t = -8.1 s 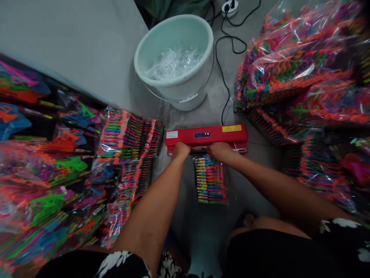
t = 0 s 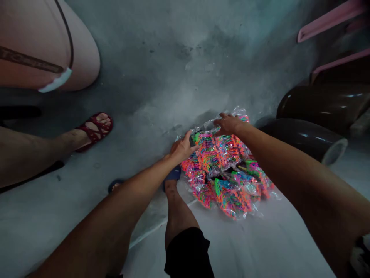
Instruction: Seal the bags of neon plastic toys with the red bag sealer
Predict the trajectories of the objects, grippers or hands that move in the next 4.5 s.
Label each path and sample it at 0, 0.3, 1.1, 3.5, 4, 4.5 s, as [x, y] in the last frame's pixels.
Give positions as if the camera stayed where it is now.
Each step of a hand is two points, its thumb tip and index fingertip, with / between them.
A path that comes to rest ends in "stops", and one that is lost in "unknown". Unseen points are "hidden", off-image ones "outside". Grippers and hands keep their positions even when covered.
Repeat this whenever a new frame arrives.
clear bag of green and orange toys: [207, 153] [207, 153] outside outside outside outside
clear bag of orange and multicolored toys: [230, 147] [230, 148] [223, 189] hidden hidden hidden
left hand: [198, 146]/[191, 131] [199, 141]/[199, 144] outside outside outside outside
right hand: [212, 133]/[217, 123] [219, 133]/[221, 132] [246, 212]/[251, 222] unknown

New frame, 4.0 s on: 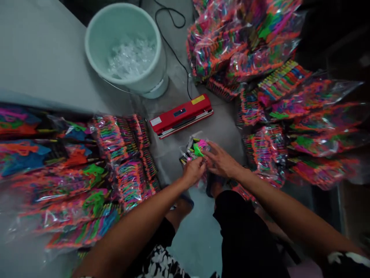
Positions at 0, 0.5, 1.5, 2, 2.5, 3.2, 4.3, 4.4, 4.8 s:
clear bag of green and orange toys: [195, 152] [205, 154] [205, 150] [208, 145] [212, 143] [197, 145] [194, 141] stops
left hand: [206, 163]/[206, 165] [203, 174]/[205, 164] [173, 158]/[168, 159] [193, 128]/[193, 132] [198, 130]/[198, 130] [175, 132]/[177, 133] [172, 132]/[172, 132] [172, 133]/[170, 134] [172, 138]/[172, 138]
right hand: [210, 167]/[204, 153] [220, 160]/[216, 161] [211, 131]/[215, 127] [214, 122]/[219, 121] [212, 125]/[213, 125] [199, 118]/[200, 122] [198, 119]/[200, 121] [200, 118]/[201, 120] [180, 122]/[185, 123]

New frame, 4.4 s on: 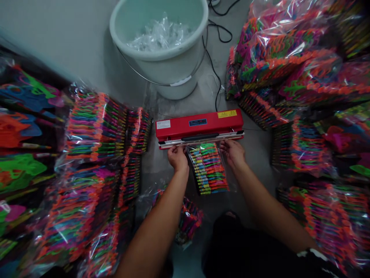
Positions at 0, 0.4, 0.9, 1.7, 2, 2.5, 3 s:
left hand: [180, 145]/[177, 145] [178, 152]/[177, 153] [178, 139]/[178, 141] [176, 138]/[175, 143] [176, 139]/[176, 143] [176, 140]/[176, 143] [172, 134]/[173, 135]
right hand: [226, 138]/[226, 141] [197, 134]/[202, 137] [198, 137]/[202, 139] [199, 137]/[202, 140] [198, 137]/[202, 140] [198, 137]/[202, 140] [209, 147]/[217, 139]

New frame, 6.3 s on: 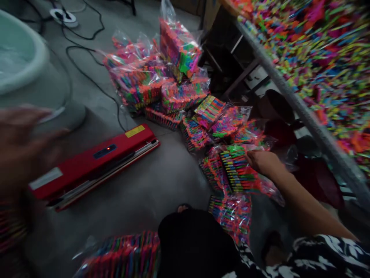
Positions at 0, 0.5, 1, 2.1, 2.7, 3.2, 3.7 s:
clear bag of green and orange toys: [243, 170] [219, 170] stops
clear bag of pink and blue toys: [121, 256] [123, 276] outside [120, 224] [124, 206] [143, 210] [144, 198]

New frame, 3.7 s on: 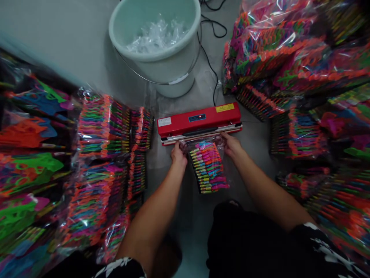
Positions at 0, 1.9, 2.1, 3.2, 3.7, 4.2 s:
left hand: [178, 141]/[181, 143] [175, 140]/[174, 140] [181, 135]/[176, 135] [180, 135]/[178, 133] [180, 137]/[177, 136] [195, 123]/[194, 123]
right hand: [220, 132]/[221, 134] [199, 130]/[203, 133] stops

